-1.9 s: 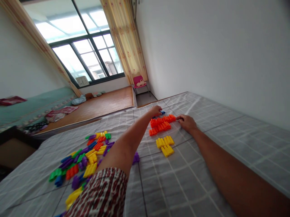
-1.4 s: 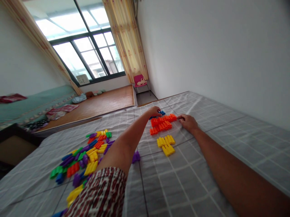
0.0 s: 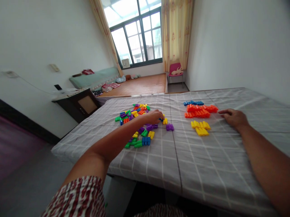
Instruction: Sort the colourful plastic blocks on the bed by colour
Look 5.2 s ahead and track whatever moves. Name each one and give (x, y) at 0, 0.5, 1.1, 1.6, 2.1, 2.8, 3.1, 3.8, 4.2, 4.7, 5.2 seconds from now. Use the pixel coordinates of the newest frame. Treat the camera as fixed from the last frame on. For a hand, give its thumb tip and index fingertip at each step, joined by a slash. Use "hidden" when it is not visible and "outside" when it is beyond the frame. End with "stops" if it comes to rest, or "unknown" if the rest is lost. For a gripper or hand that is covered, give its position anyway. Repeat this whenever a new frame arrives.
blue plastic block: (161, 119) (164, 116) (181, 100) (185, 101) stops
blue plastic block: (146, 141) (146, 141) (146, 141) (146, 141) (146, 141) (146, 141) (146, 141) (146, 141) (146, 141) (146, 141) (131, 137)
left hand: (159, 121)/(166, 121) (167, 118)/(165, 116) (182, 103)/(183, 100) (185, 104)/(187, 100) (178, 100)/(177, 96) (149, 141)/(153, 132) (152, 123)/(153, 117) (129, 121)/(128, 117) (129, 119)/(128, 116) (131, 116)/(129, 113) (130, 140)/(131, 135)

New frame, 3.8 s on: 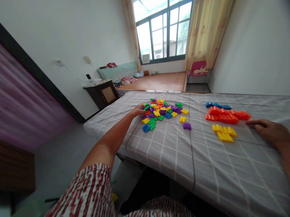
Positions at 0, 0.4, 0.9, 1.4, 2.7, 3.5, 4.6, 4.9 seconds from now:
blue plastic block: (146, 128) (146, 128) (146, 128) (146, 127) (206, 103) (199, 98) hidden hidden
blue plastic block: hidden hidden hidden hidden (167, 104) (167, 107) (215, 104) hidden
left hand: (146, 113)/(145, 109) (146, 111)/(145, 108) (148, 108)/(146, 105) (146, 129)/(147, 125) (167, 107)/(169, 103) (167, 107)/(171, 104) (145, 100)/(145, 99) (145, 102)/(146, 103)
right hand: (254, 127)/(250, 124) (252, 126)/(248, 124) (252, 126)/(247, 124) (252, 126)/(246, 124) (210, 107)/(208, 105) (166, 106)/(164, 103) (216, 101)/(215, 98) (178, 101)/(176, 100)

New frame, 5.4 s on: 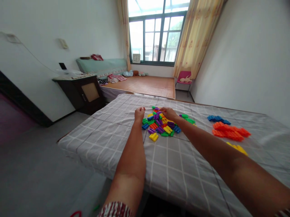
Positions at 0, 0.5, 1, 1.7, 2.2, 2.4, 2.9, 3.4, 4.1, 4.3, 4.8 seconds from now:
blue plastic block: hidden (150, 118) (223, 107) (220, 115) (218, 114) (217, 114) (226, 111) (224, 116) (215, 114) (214, 116) (213, 115)
right hand: (162, 112)/(159, 112) (151, 121)/(148, 118) (218, 112)/(214, 106) (223, 119)/(214, 113) (219, 117)/(215, 114) (217, 117)/(215, 114) (222, 114)/(222, 111) (219, 115)/(223, 115) (215, 115)/(213, 113) (214, 117)/(213, 115) (213, 117)/(212, 115)

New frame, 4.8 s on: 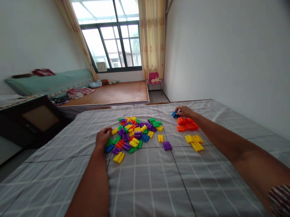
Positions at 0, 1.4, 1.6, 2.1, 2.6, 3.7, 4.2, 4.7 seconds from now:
blue plastic block: (175, 114) (171, 118) (171, 118) (171, 118) (171, 118) hidden hidden hidden
purple plastic block: hidden (139, 135) (136, 133) (140, 142) stops
blue plastic block: hidden hidden hidden hidden (126, 129) (171, 106) (188, 112) (186, 114)
left hand: (111, 131)/(113, 129) (114, 131)/(117, 127) (116, 127)/(119, 124) (120, 128)/(121, 126) (115, 130)/(117, 130) (114, 129)/(115, 130) stops
right hand: (177, 114)/(176, 113) (138, 142)/(137, 135) (137, 138)/(136, 130) (132, 128)/(130, 124) (128, 126)/(132, 130) (171, 106)/(173, 104) (189, 112)/(191, 113) (187, 112)/(189, 114)

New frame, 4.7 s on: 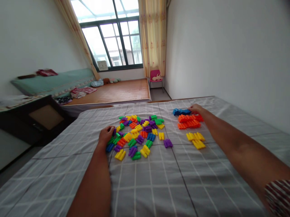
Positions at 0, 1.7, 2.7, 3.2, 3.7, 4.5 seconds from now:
blue plastic block: hidden (190, 100) hidden (187, 112) (187, 112) hidden
blue plastic block: (151, 137) (151, 137) (151, 137) (153, 138) (168, 125) (185, 109)
right hand: (188, 109)/(190, 112) (188, 102)/(192, 102) (173, 109)/(172, 109) (156, 138)/(148, 139) unknown

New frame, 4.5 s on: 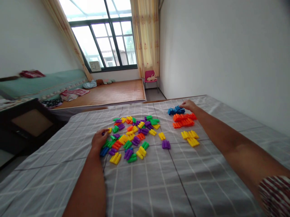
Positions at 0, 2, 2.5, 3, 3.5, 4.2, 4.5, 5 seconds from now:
blue plastic block: (104, 151) (179, 104) (175, 108) (171, 111) hidden hidden hidden hidden
blue plastic block: hidden hidden hidden hidden hidden (129, 148) (156, 117) (187, 110)
right hand: (180, 107)/(182, 108) (180, 107)/(176, 103) unknown

